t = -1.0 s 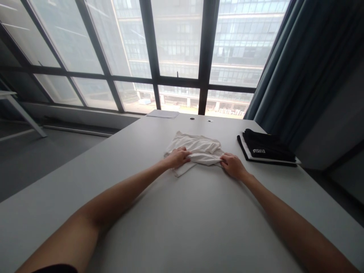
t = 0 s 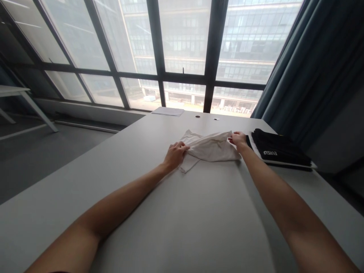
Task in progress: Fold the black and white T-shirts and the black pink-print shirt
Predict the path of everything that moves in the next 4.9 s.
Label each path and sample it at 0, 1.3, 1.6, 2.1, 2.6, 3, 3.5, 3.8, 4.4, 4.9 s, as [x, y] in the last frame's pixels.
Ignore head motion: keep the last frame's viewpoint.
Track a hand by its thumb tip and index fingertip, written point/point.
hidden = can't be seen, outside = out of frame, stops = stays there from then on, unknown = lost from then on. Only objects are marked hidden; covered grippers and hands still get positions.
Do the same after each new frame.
white T-shirt: [209, 148] [203, 148] [199, 154] [213, 161] [210, 187] [207, 185] [208, 185] stops
left hand: [185, 152]/[190, 149] [198, 156]/[200, 155] [204, 179]/[210, 173] [195, 177]/[192, 179] [209, 196]/[213, 193] [200, 181]/[203, 170] [196, 195]/[201, 190] [183, 193]/[184, 190] [142, 182]/[142, 179] [203, 261]/[205, 251]

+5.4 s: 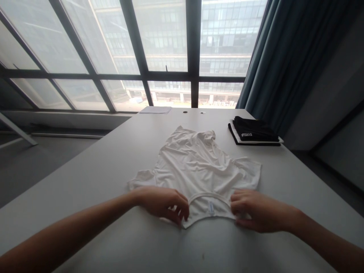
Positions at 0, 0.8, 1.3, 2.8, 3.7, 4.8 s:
white T-shirt: [196, 171] [198, 179] [196, 177] [195, 172] [193, 168] [191, 183]
left hand: [182, 220]/[185, 220] [178, 157]/[180, 152] [180, 129]/[181, 126] [163, 121]/[163, 120] [173, 158]/[176, 149] [177, 135]/[177, 133]
right hand: [237, 214]/[237, 216] [221, 167]/[219, 161] [216, 140]/[218, 139] [219, 119]/[221, 119] [211, 147]/[208, 141] [207, 137]/[207, 135]

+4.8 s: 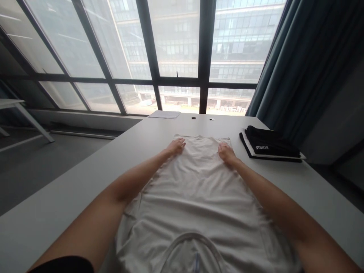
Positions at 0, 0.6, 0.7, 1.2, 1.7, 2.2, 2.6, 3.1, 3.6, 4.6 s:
white T-shirt: [199, 197] [200, 192] [200, 191] [201, 192] [201, 192] [199, 192] [200, 190] [201, 189] [200, 194] [198, 190]
left hand: [186, 144]/[186, 140] [191, 141]/[190, 136] [196, 144]/[196, 139] [205, 143]/[206, 138] [201, 144]/[201, 138] [181, 141]/[180, 136] [183, 135]/[181, 132] [188, 152]/[188, 146] [197, 221]/[207, 199] [178, 176]/[181, 163]
right hand: [218, 147]/[217, 145] [217, 141]/[220, 137] [210, 145]/[212, 140] [209, 143]/[208, 138] [212, 145]/[213, 140] [222, 150]/[223, 145] [218, 151]/[220, 146] [224, 155]/[223, 150] [219, 190]/[217, 177] unknown

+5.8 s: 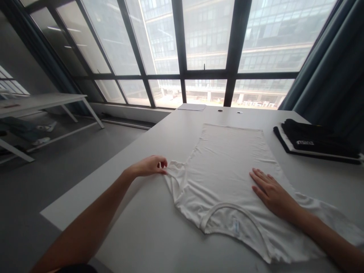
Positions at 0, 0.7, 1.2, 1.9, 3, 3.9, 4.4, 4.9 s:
left hand: [167, 173]/[165, 169] [171, 159]/[168, 161] unknown
right hand: [253, 187]/[249, 174] [254, 187]/[249, 174] [254, 187]/[249, 174] [254, 187]/[249, 174] [254, 187]/[249, 174] [254, 187]/[249, 175] [290, 193]/[281, 176] [322, 192]/[320, 196]

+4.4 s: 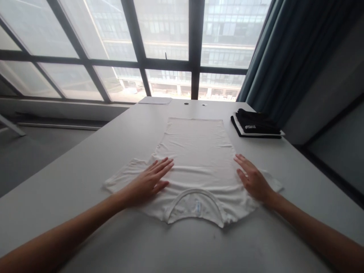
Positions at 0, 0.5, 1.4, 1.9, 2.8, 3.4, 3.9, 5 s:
left hand: [168, 183]/[174, 165] [203, 189]/[214, 177] [254, 205]/[265, 194] [250, 194]/[256, 181] [260, 167]/[263, 167] [260, 160]/[269, 167] [240, 160]/[243, 163] [222, 168]/[232, 167]
right hand: [238, 170]/[232, 158] [258, 164]/[258, 167] [265, 170]/[265, 170] [267, 174]/[270, 173] [278, 184]/[272, 175] [277, 179]/[271, 168] [241, 172]/[241, 163] [236, 158]/[235, 155]

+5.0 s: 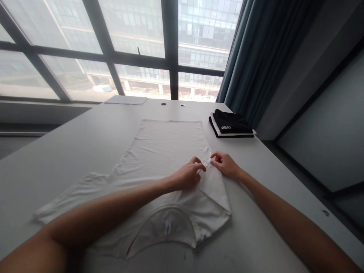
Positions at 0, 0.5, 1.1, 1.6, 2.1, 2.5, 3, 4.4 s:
white T-shirt: [169, 171] [168, 172] [167, 173] [167, 173] [166, 173] [166, 173] [167, 174] [165, 180]
left hand: [196, 175]/[206, 172] [210, 218]/[228, 207] [209, 225]/[231, 213] [208, 228]/[228, 214] [218, 243]/[227, 229] [216, 249]/[228, 231] [219, 232]/[234, 212] [163, 189]/[175, 175]
right hand: [210, 161]/[210, 159] [214, 161]/[213, 161] [217, 156]/[213, 150] [206, 168]/[202, 158] [207, 168]/[203, 157] [207, 167]/[203, 157] [207, 168]/[203, 157] [205, 168]/[197, 155]

